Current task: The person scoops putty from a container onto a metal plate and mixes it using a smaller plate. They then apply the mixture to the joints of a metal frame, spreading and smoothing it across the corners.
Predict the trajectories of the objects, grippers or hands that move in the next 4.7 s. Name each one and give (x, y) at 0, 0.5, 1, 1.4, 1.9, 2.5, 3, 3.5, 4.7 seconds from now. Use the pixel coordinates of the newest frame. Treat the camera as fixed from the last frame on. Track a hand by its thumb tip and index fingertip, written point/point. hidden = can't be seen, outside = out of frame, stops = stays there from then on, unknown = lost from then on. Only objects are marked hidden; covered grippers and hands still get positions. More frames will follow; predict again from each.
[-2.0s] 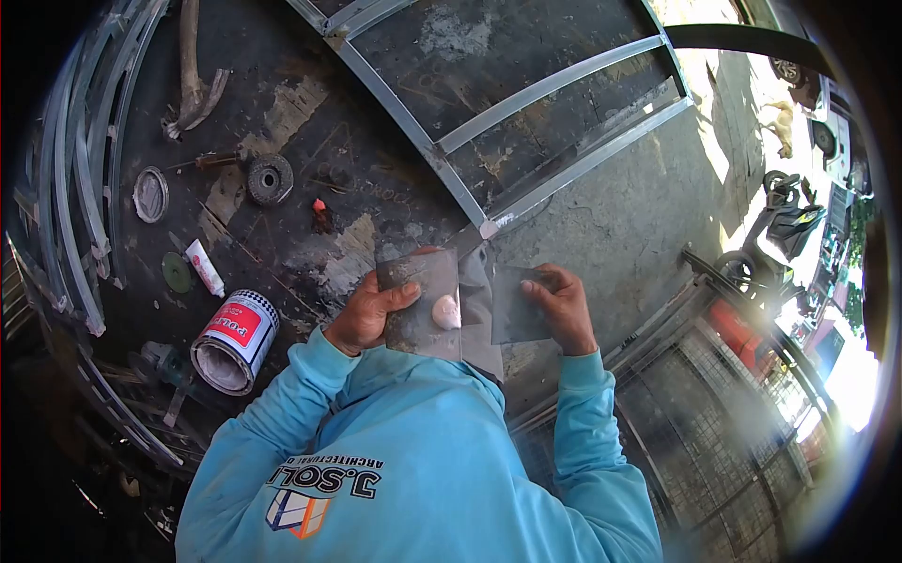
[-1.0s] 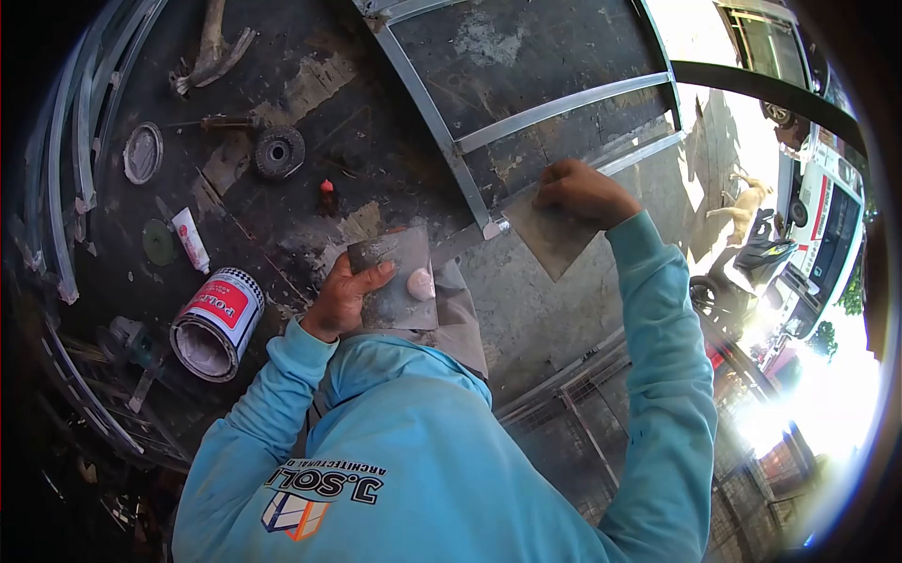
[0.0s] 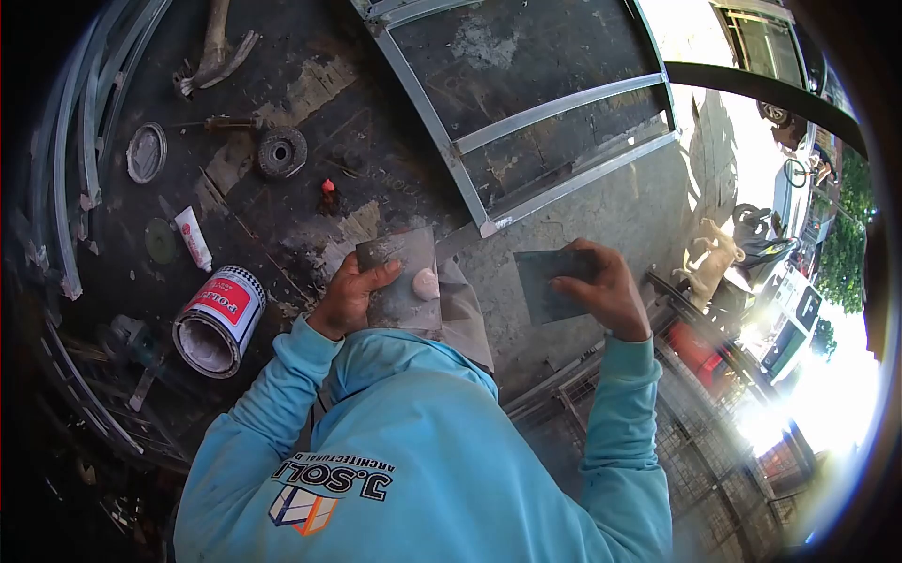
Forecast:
metal plate with pink putty blob: (400, 279) (435, 284) (467, 283) (499, 311) (608, 189) (645, 164) (648, 139) (693, 158) (658, 130)
thin metal spreader plate: (552, 284) (534, 281) (518, 303) (579, 282) (683, 202) (677, 168) (682, 167) (682, 192) (672, 167)
left hand: (394, 262)/(409, 240) (434, 268)/(441, 249) (475, 277)/(479, 242) (504, 307)/(515, 273) (612, 182)/(609, 177) (647, 156)/(637, 150) (650, 131)/(642, 129) (699, 148)/(687, 141) (664, 124)/(646, 112)
right hand: (557, 282)/(558, 259) (529, 284)/(536, 270) (529, 317)/(527, 298) (576, 290)/(595, 268) (698, 190)/(696, 189) (685, 156)/(684, 159) (688, 155)/(689, 161) (684, 179)/(683, 178) (676, 151)/(670, 146)

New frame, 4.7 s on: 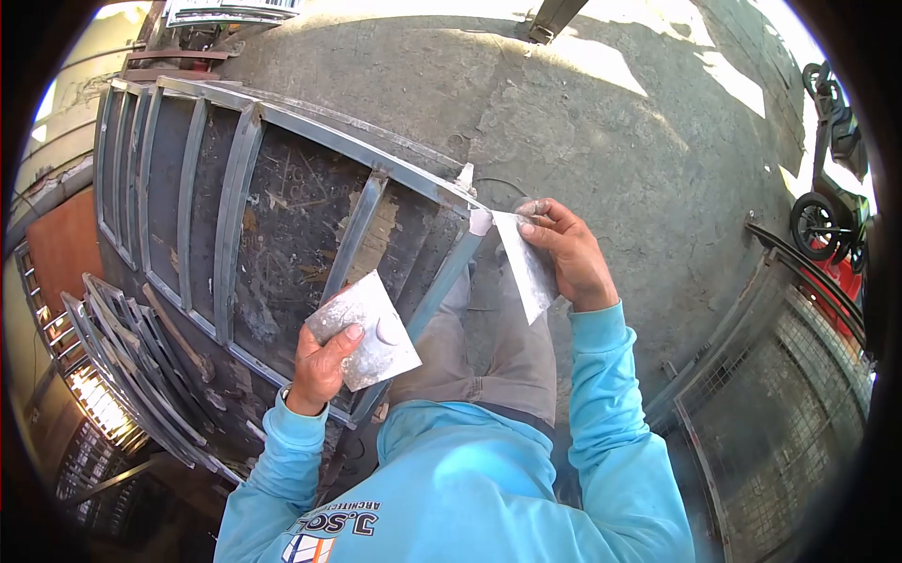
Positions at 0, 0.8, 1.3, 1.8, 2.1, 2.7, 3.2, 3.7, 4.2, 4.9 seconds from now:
metal plate with pink putty blob: (364, 332) (379, 322) (373, 322) (378, 321) (379, 321) (398, 325) (408, 324) (451, 297) (474, 304) (438, 325)
thin metal spreader plate: (528, 263) (520, 248) (507, 267) (505, 269) (493, 289) (521, 269) (523, 246) (542, 261) (534, 266) (535, 237)
left hand: (355, 328)/(363, 293) (374, 317)/(382, 283) (367, 318)/(377, 287) (370, 318)/(381, 285) (371, 318)/(382, 287) (381, 315)/(399, 272) (391, 315)/(398, 279) (455, 292)/(449, 250) (477, 300)/(469, 250) (441, 324)/(436, 284)
right hand: (525, 226)/(524, 212) (542, 229)/(556, 212) (523, 243)/(537, 229) (523, 242)/(535, 229) (503, 262)/(516, 248) (517, 273)/(534, 252) (528, 229)/(536, 210) (550, 254)/(563, 233) (546, 277)/(550, 268) (511, 206)/(505, 206)

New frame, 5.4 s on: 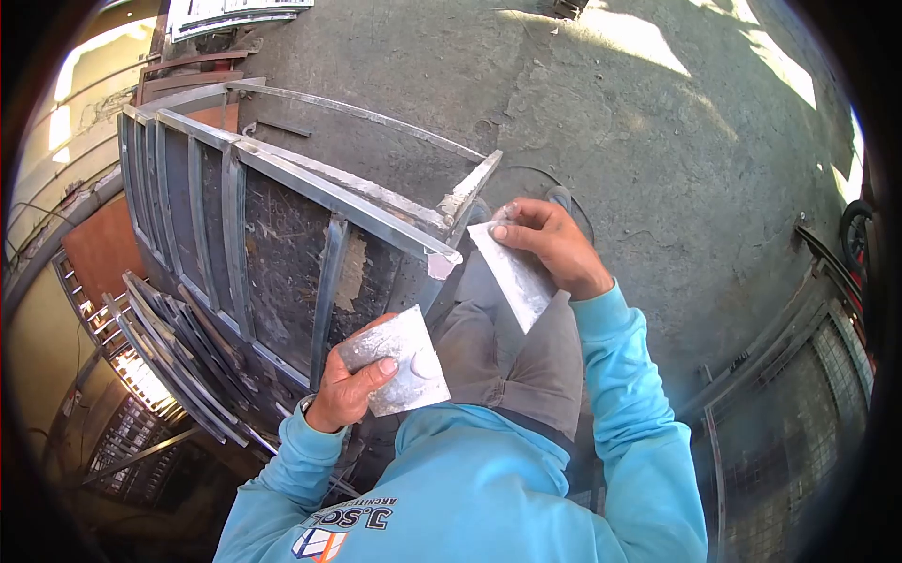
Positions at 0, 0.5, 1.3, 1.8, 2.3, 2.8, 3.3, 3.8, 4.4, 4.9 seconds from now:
metal plate with pink putty blob: (395, 362) (376, 361) (295, 416) (269, 391) (321, 368) (349, 369) (366, 362) (393, 392) (365, 388) (420, 413)
thin metal spreader plate: (516, 273) (476, 273) (356, 444) (247, 362) (347, 214) (345, 214) (358, 350) (283, 181) (267, 405) (288, 321)
left hand: (394, 364)/(399, 318) (366, 363)/(372, 315) (279, 419)/(272, 355) (261, 391)/(253, 337) (314, 370)/(319, 333) (339, 372)/(344, 333) (345, 353)/(343, 300) (374, 397)/(372, 347) (349, 380)/(345, 348) (406, 414)/(392, 374)
right hand: (497, 234)/(497, 228) (499, 246)/(505, 242) (398, 446)/(332, 459) (270, 379)/(237, 380) (330, 200)/(318, 167) (325, 203)/(313, 171) (337, 342)/(339, 291) (268, 203)/(262, 200) (263, 407)/(243, 413) (319, 323)/(309, 331)

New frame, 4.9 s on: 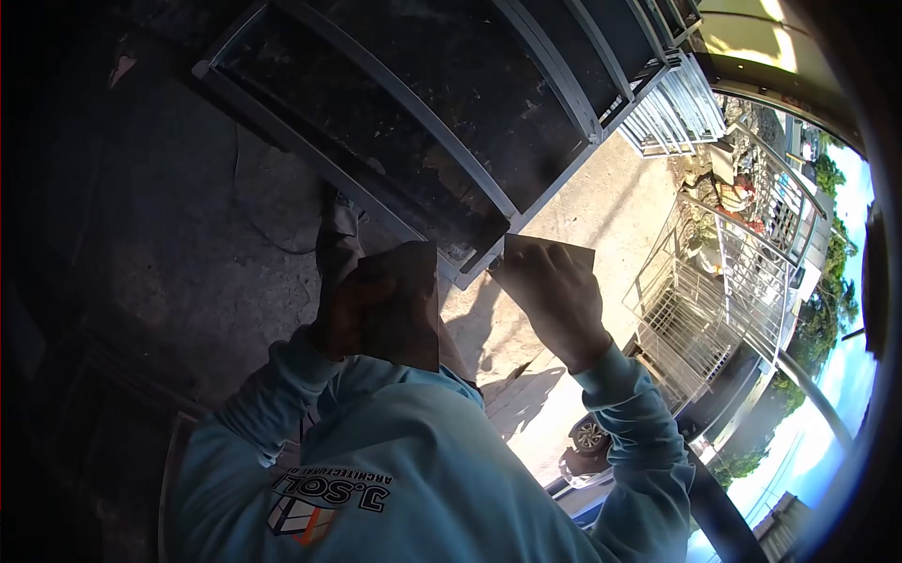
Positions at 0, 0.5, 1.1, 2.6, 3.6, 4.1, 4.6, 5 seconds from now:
metal plate with pink putty blob: (399, 305) (362, 280) (507, 358) (513, 203) (496, 190) (522, 198) (574, 187) (543, 197)
thin metal spreader plate: (547, 267) (531, 254) (577, 372) (602, 180) (598, 186) (618, 205) (619, 202) (605, 194)
left hand: (383, 283)/(418, 262) (346, 265)/(380, 235) (514, 337)/(533, 318) (518, 202)/(515, 194) (500, 190)/(485, 168) (508, 200)/(517, 184) (580, 187)/(569, 164) (548, 199)/(544, 182)
right hand: (526, 275)/(519, 251) (490, 251)/(493, 241) (600, 360)/(583, 336) (611, 160)/(611, 152) (607, 168)/(608, 160) (627, 191)/(630, 181) (622, 214)/(628, 201) (619, 178)/(621, 173)

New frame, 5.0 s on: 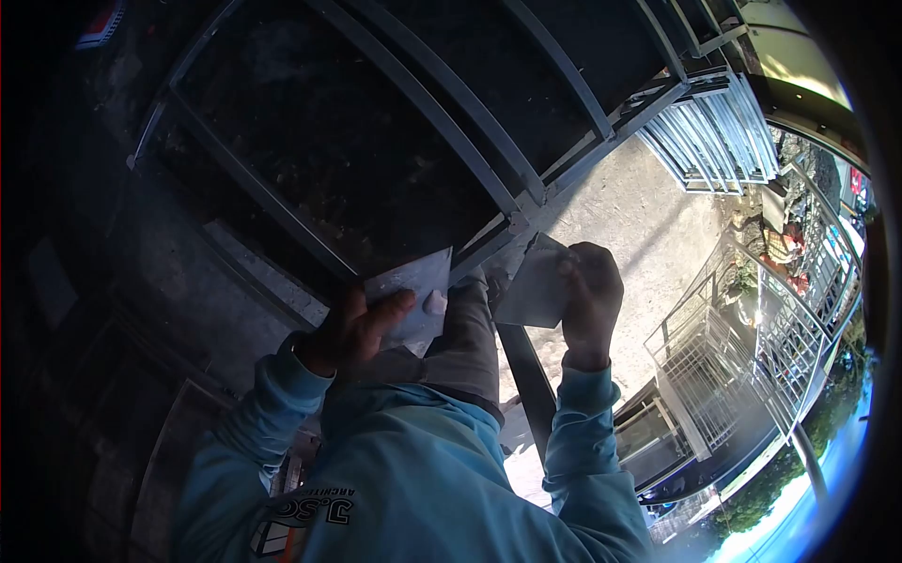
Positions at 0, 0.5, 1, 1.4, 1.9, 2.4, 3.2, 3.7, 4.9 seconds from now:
metal plate with pink putty blob: (409, 297) (371, 277) (379, 279) (455, 330) (439, 286) (482, 292) (481, 315) (434, 281) (446, 301)
thin metal spreader plate: (534, 283) (534, 273) (547, 275) (525, 326) (549, 305) (578, 317) (572, 263) (560, 247) (605, 195)
left hand: (408, 304)/(424, 273) (362, 290)/(378, 267) (368, 291)/(382, 267) (450, 301)/(471, 278) (432, 266)/(447, 245) (467, 273)/(482, 254) (481, 315)/(479, 286) (429, 283)/(430, 253) (434, 285)/(458, 244)
right hand: (561, 261)/(569, 252) (561, 250)/(568, 243) (572, 255)/(578, 250) (528, 306)/(540, 288) (558, 313)/(566, 301) (580, 339)/(595, 323) (589, 237)/(592, 229) (582, 227)/(590, 228) (605, 171)/(609, 162)

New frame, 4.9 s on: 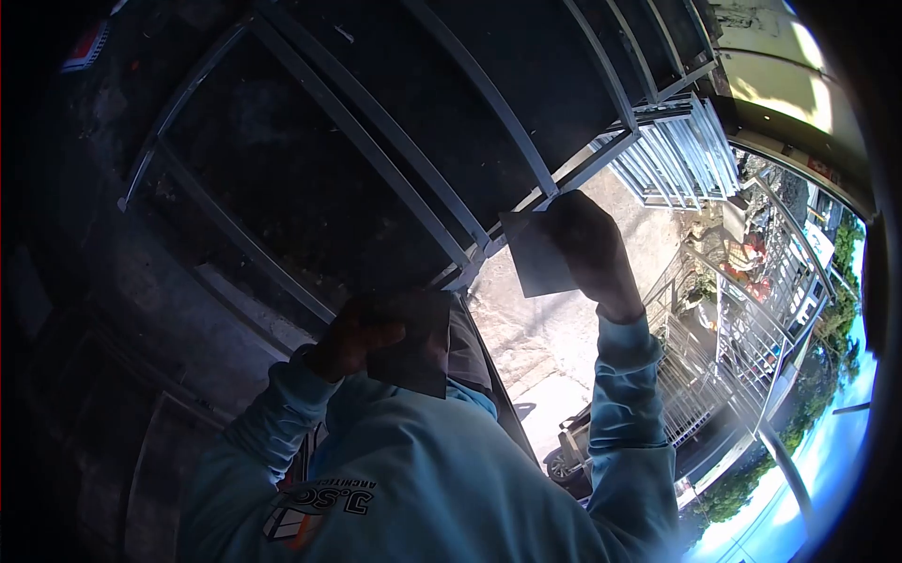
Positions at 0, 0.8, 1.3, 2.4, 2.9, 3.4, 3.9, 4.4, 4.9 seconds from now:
metal plate with pink putty blob: (409, 342) (433, 328) (401, 307) (421, 332) (427, 350) (530, 348) (585, 366) (496, 285) (459, 230)
thin metal spreader plate: (540, 253) (518, 331) (536, 270) (516, 312) (527, 323) (550, 344) (610, 357) (571, 246) (565, 225)
left hand: (399, 332)/(417, 296) (429, 318)/(444, 287) (384, 296)/(407, 255) (406, 323)/(430, 293) (423, 343)/(426, 301) (532, 336)/(531, 308) (591, 367)/(588, 329) (495, 279)/(485, 244) (450, 219)/(447, 198)
right hand: (542, 232)/(546, 224) (534, 302)/(539, 294) (549, 256)/(551, 254) (515, 312)/(520, 305) (532, 321)/(538, 308) (554, 340)/(544, 324) (601, 369)/(613, 366) (580, 228)/(590, 218) (576, 208)/(585, 207)

